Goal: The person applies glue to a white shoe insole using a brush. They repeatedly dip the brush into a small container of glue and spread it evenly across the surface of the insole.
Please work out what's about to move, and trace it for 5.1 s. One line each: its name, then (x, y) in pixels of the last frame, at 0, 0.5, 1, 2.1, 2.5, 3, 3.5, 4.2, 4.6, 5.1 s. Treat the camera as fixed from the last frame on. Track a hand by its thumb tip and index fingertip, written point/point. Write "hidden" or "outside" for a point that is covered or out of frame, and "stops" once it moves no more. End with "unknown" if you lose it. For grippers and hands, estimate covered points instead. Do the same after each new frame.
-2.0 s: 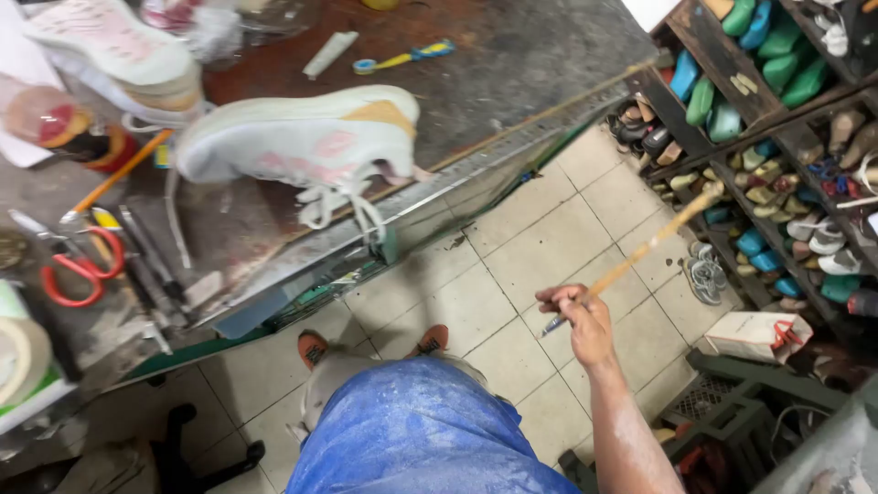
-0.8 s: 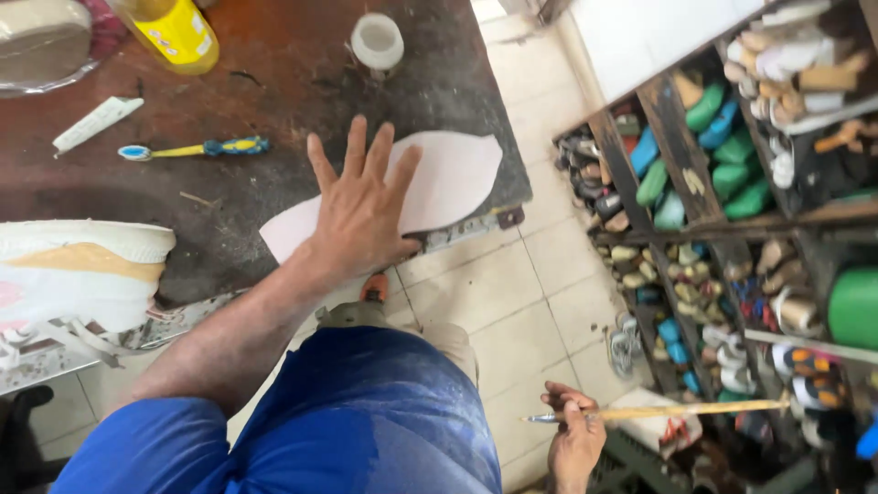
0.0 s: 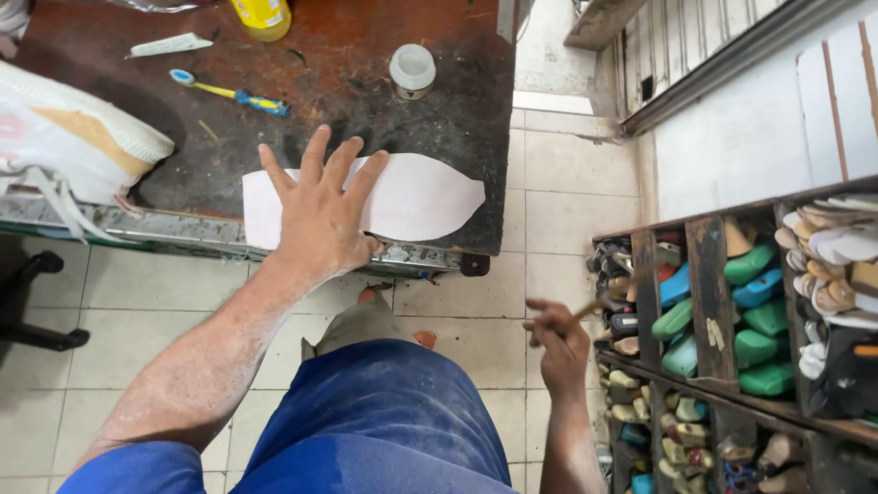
white shoe insole: (370, 200) (366, 195) (363, 195) (407, 177) (409, 176) (406, 179) (406, 179) (408, 177) (397, 183) (399, 180)
long wooden-handled brush: (598, 303) (546, 221) (582, 241) (623, 250) (677, 175) (576, 8) outside (606, 90) (654, 190) (659, 183)
left hand: (369, 251)/(381, 157) (338, 258)/(292, 165) (294, 245)/(244, 154) (343, 223)/(308, 127) (332, 222)/(317, 134) (261, 181)/(244, 120) (277, 197)/(253, 124) (329, 219)/(314, 138) stops
right hand: (537, 322)/(536, 317) (481, 249)/(509, 224) (496, 255)/(524, 231) (540, 262)/(556, 248) (637, 159)/(619, 153) (450, 45)/(448, 30) (440, 33)/(444, 22) (547, 70)/(540, 83) (520, 180)/(531, 179) (521, 171)/(533, 171)

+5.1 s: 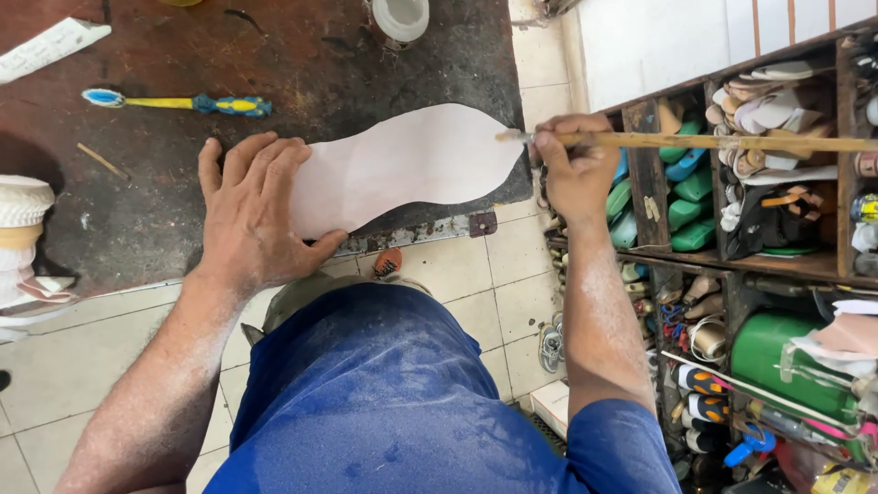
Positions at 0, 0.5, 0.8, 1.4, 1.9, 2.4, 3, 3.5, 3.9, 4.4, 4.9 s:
long wooden-handled brush: (700, 141) (705, 160) (694, 168) (697, 159) (677, 182) (700, 175) (701, 124) (634, 256) (664, 245) (679, 196) (667, 198)
right hand: (541, 134)/(559, 135) (552, 133)/(570, 139) (551, 129)/(564, 140) (541, 120)/(550, 126) (520, 154)/(528, 161) (560, 130)/(568, 146) (538, 123)/(559, 122) (504, 202)/(517, 209) (513, 192)/(525, 205) (547, 145)/(564, 153) (537, 134)/(550, 148)

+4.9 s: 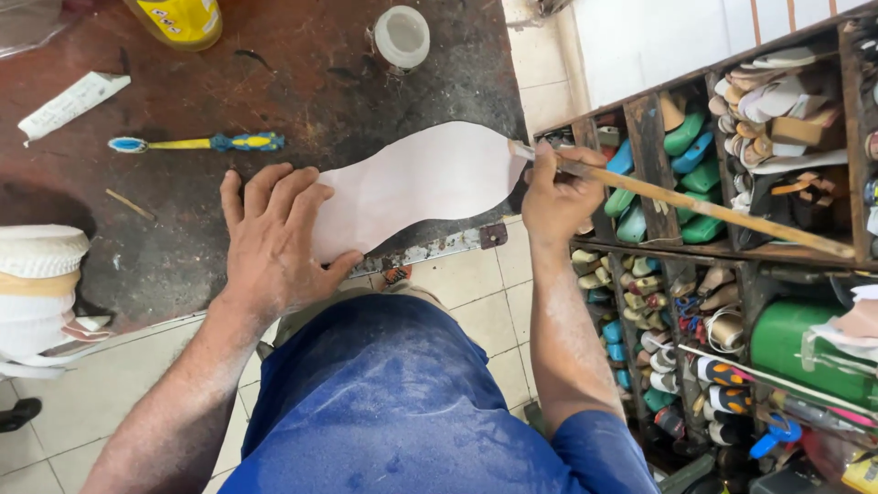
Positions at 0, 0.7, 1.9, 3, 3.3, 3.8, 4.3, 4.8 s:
white shoe insole: (414, 180) (411, 183) (415, 180) (416, 178) (413, 177) (412, 178) (420, 184) (398, 193)
long wooden-handled brush: (680, 200) (699, 146) (654, 203) (629, 280) (594, 327) (705, 194) (713, 142) outside
left hand: (356, 258)/(324, 195) (354, 260)/(323, 196) (355, 256)/(325, 196) (356, 257)/(326, 196) (353, 256)/(323, 198) (354, 261)/(325, 203) (363, 267)/(328, 201) (357, 282)/(313, 185)
right hand: (546, 145)/(561, 158) (536, 124)/(548, 140) (501, 183)/(517, 182) (508, 228)/(521, 241) (485, 232)/(491, 249) (563, 159)/(578, 167) (560, 126)/(583, 127) (449, 27)/(454, 16)

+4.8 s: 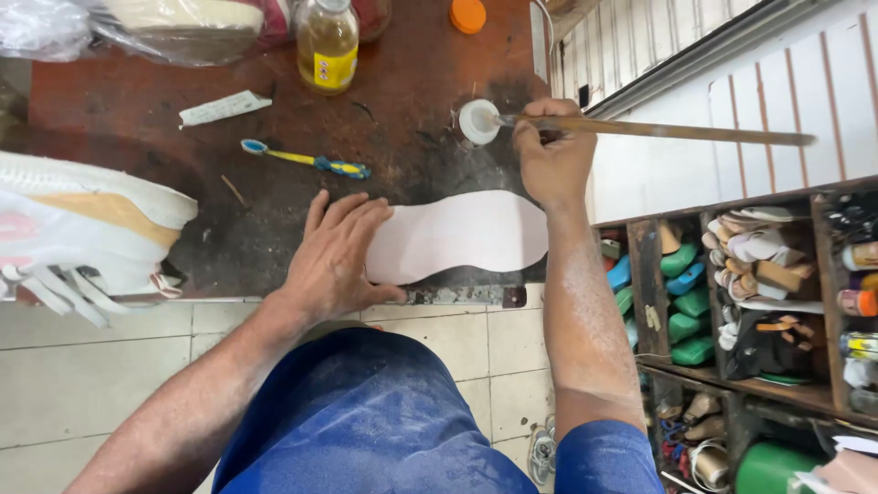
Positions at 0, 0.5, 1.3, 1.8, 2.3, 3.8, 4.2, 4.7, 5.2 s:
long wooden-handled brush: (650, 130) (639, 116) (639, 253) (625, 228) (678, 256) (643, 335) (636, 348) (681, 281) (673, 330)
left hand: (398, 302)/(391, 210) (387, 285)/(384, 201) (383, 284)/(382, 209) (379, 279)/(383, 211) stops
right hand: (525, 123)/(532, 116) (530, 109)/(546, 102) (533, 213)/(545, 214) (507, 212)/(521, 214) (551, 217)/(560, 220) (526, 264)/(541, 271) (532, 269)/(545, 280) (565, 240)/(583, 243) (560, 252)/(570, 266)

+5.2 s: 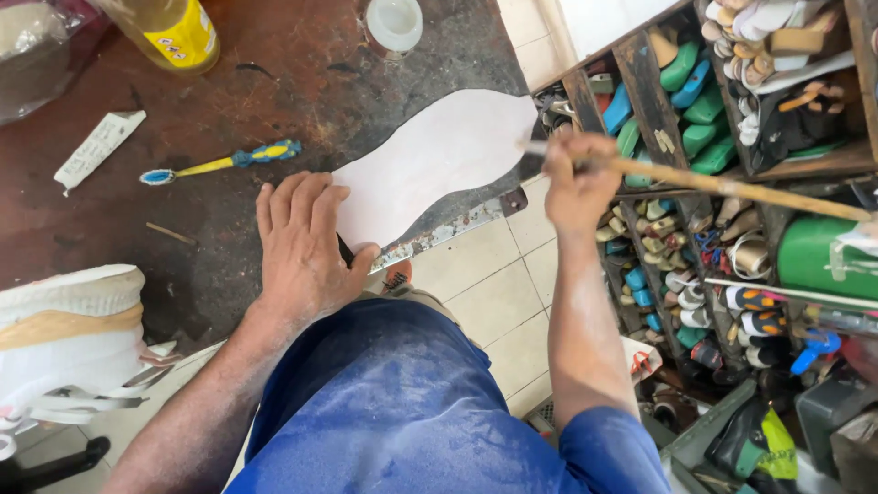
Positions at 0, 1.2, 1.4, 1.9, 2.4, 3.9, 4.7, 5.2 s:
white shoe insole: (427, 162) (425, 155) (424, 161) (415, 165) (420, 160) (428, 154) (413, 171) (408, 170)
long wooden-handled brush: (697, 181) (713, 80) (693, 63) (638, 71) (682, 39) (685, 179) outside outside
left hand: (369, 256)/(345, 192) (368, 255)/(340, 197) (367, 253)/(339, 198) (367, 254)/(339, 198) (371, 255)/(340, 194) (370, 256)/(344, 195) (372, 261)/(310, 188) (385, 272)/(325, 184)
right hand: (548, 140)/(564, 152) (545, 84)/(560, 82) (536, 79)/(552, 79) (480, 75)/(494, 80) (526, 85)/(539, 84) (525, 154)/(542, 166) outside outside

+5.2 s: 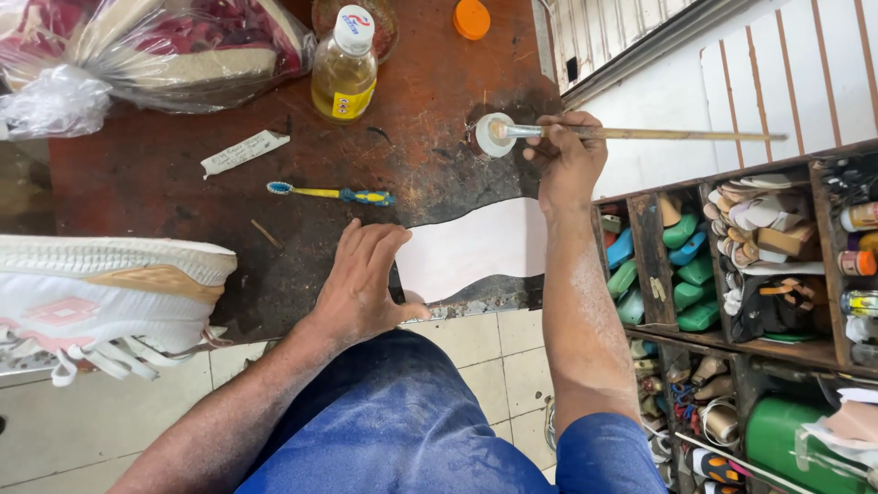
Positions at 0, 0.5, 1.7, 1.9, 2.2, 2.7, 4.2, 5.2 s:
long wooden-handled brush: (639, 134) (654, 239) (647, 203) (655, 219) (629, 222) (638, 257) (655, 343) (683, 218)
left hand: (425, 322)/(410, 234) (412, 306)/(412, 239) (405, 294)/(397, 229) stops
right hand: (553, 126)/(566, 120) (569, 204)/(555, 217) (520, 202)/(534, 205) (506, 208)/(519, 211) (508, 227)/(516, 228) (533, 249)/(547, 256) (543, 269)/(548, 274) (562, 195)/(573, 202)

